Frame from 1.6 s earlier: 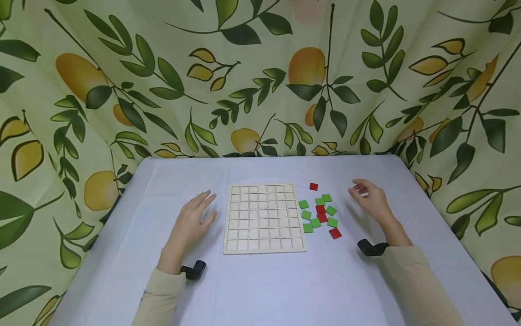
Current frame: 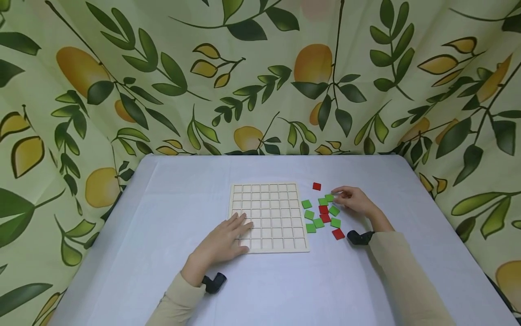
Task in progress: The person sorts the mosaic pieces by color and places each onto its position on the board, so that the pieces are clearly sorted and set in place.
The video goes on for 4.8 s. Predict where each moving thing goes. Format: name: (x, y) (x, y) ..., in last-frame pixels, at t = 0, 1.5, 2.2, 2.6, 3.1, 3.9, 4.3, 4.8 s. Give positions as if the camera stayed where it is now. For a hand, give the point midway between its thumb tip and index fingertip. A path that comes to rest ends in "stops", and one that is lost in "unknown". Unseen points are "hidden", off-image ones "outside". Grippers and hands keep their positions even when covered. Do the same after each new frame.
green square mosaic tile: (330, 197) (330, 198) (331, 196) (328, 195) (320, 197) (303, 196) (296, 196) (286, 197)
right hand: (337, 198) (338, 199) (339, 198) (336, 198) (327, 200) (309, 200) (301, 200) (292, 200)

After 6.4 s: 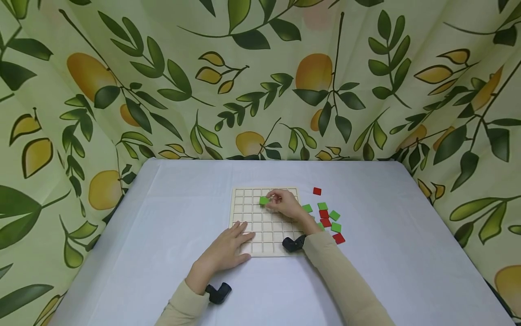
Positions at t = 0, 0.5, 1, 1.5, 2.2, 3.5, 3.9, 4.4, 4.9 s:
right hand: (268, 203) (263, 206) (262, 209) (262, 209) (261, 210) (273, 206) (280, 205) (291, 204) (300, 205)

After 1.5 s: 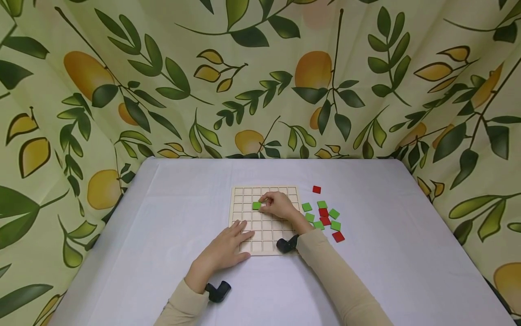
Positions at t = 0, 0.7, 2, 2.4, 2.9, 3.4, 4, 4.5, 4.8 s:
right hand: (261, 207) (260, 208) (272, 204) (280, 203) (290, 203) (299, 204) (309, 208) stops

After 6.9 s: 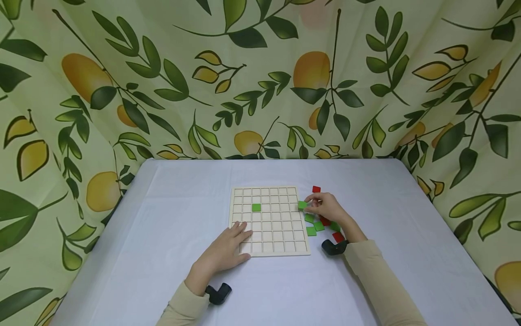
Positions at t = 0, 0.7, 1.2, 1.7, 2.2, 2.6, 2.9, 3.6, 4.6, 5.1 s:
green square mosaic tile: (302, 206) (293, 205) (287, 207) (282, 206) (274, 206) (269, 206) stops
right hand: (308, 208) (299, 208) (292, 209) (286, 209) (279, 209) (274, 210) (271, 210) (270, 210) (271, 209) (277, 208)

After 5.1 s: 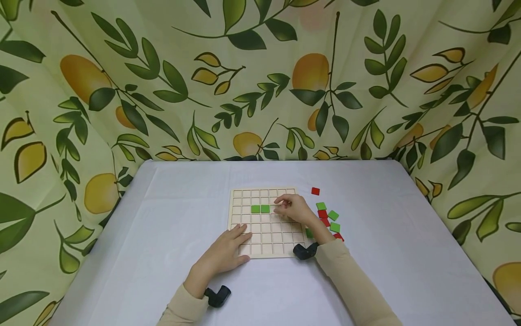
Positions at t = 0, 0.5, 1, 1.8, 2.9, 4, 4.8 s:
right hand: (277, 209) (286, 209) (298, 210) (315, 213) (335, 215) stops

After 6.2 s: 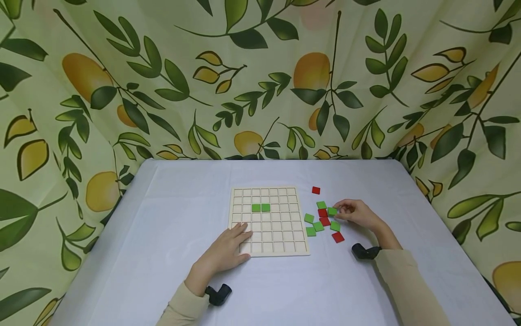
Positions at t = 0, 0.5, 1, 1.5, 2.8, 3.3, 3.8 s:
green square mosaic tile: (332, 211) (330, 210) (325, 209) (321, 207) (300, 206) (292, 204) (287, 205)
right hand: (339, 214) (336, 213) (332, 212) (326, 211) (305, 209) (297, 208) (292, 208)

